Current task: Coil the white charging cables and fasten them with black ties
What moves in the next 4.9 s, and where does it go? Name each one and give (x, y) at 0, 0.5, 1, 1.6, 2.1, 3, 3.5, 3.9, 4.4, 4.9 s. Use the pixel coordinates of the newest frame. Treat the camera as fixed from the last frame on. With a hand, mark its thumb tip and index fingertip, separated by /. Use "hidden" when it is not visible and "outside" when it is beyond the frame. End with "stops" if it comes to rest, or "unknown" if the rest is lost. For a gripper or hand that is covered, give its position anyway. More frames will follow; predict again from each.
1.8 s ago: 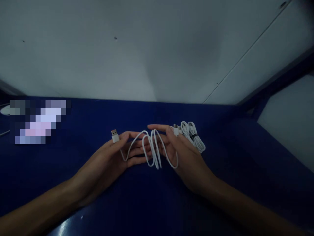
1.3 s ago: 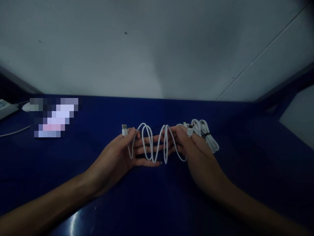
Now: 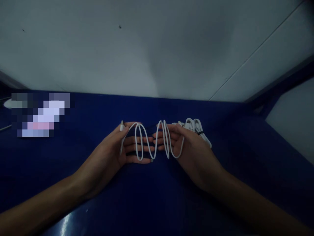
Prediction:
white charging cable: (152, 141) (151, 140) (151, 139) (149, 137) (150, 136) stops
left hand: (132, 127)/(142, 125) (130, 123)/(142, 121) (130, 122)/(142, 120) (127, 122)/(141, 118) (130, 124)/(141, 119) (139, 130)/(145, 127) (139, 129)/(144, 126) (138, 129)/(143, 125) stops
right hand: (170, 121)/(159, 128) (162, 129)/(157, 127) (163, 129)/(157, 126) (169, 120)/(157, 123) (170, 121)/(159, 121) (173, 118)/(159, 120) (174, 117)/(160, 120) (174, 117)/(160, 119) (176, 117)/(165, 120) (175, 117)/(164, 121)

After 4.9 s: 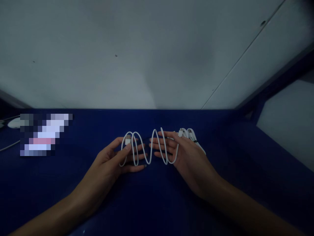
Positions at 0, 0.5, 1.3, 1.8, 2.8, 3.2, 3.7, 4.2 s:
right hand: (169, 130)/(160, 133) (169, 130)/(158, 132) (165, 132)/(155, 139) (168, 131)/(155, 133) (169, 130)/(156, 132) (169, 130)/(157, 133) (167, 131)/(157, 134) (158, 138)/(154, 136)

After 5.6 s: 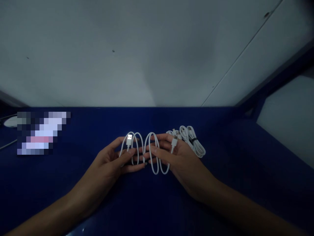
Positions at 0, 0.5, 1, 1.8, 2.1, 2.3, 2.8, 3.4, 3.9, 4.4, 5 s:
right hand: (149, 145)/(147, 139) (151, 142)/(147, 139) (159, 135)/(149, 137) (149, 146)/(150, 143) (150, 145)/(150, 142) (154, 140)/(150, 139) (166, 130)/(149, 133) (152, 141)/(146, 144) (149, 147)/(147, 142) stops

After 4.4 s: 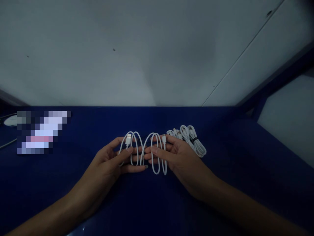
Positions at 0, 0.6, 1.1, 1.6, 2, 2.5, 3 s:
white charging cable: (144, 151) (144, 151) (144, 151) (144, 151) (144, 149) (144, 149) (149, 156)
left hand: (139, 148)/(138, 140) (138, 149)/(139, 140) (138, 148)/(139, 141) (137, 148)/(139, 140) (136, 146)/(138, 138) (135, 145)/(138, 139) (140, 146)/(150, 139)
right hand: (150, 146)/(149, 142) (151, 146)/(147, 143) (151, 145)/(147, 141) (151, 144)/(148, 140) (153, 141)/(151, 139) (153, 141)/(151, 139) (156, 137)/(144, 147)

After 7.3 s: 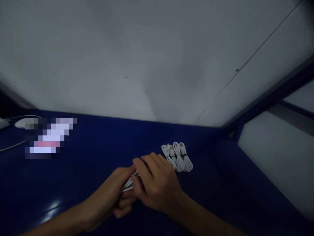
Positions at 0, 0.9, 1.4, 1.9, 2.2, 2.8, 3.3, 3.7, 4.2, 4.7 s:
white charging cable: (133, 181) (140, 185) (143, 185) (146, 184) (140, 185) (147, 180) (147, 184) (146, 186) (146, 182) (146, 185)
left hand: (133, 173)/(124, 197) (135, 170)/(130, 187) (143, 164)/(133, 190) (143, 169)/(137, 196) (144, 171)/(134, 198) (140, 177)/(136, 198) (149, 186)/(131, 202) (151, 176)/(147, 205) (142, 176)/(134, 198) (146, 174)/(141, 201)
right hand: (133, 171)/(133, 161) (137, 166)/(141, 190) (138, 176)/(141, 180) (141, 173)/(141, 183) (142, 171)/(147, 187) (145, 172)/(148, 183) (144, 179)/(148, 186) (149, 171)/(153, 189) (143, 170)/(150, 185) (148, 166)/(154, 186)

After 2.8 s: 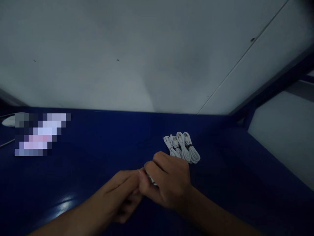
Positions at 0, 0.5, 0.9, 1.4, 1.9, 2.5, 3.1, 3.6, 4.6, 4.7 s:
white charging cable: (147, 176) (145, 181) (144, 184) (145, 178) (145, 182) (144, 182) (150, 176) (146, 185) (150, 181) (153, 171)
left hand: (138, 173)/(135, 197) (148, 184)/(127, 203) (150, 172)/(146, 206) (140, 171)/(133, 197) (144, 170)/(139, 201) (144, 173)/(136, 198) (142, 176)/(146, 190) (146, 177)/(137, 208) (149, 176)/(139, 199) (145, 171)/(137, 192)
right hand: (143, 167)/(148, 180) (141, 176)/(147, 184) (147, 166)/(153, 187) (141, 165)/(150, 182) (146, 160)/(155, 183) (144, 163)/(154, 182) (146, 159)/(154, 182) (146, 165)/(154, 186) (150, 157)/(152, 174) (163, 144)/(152, 159)

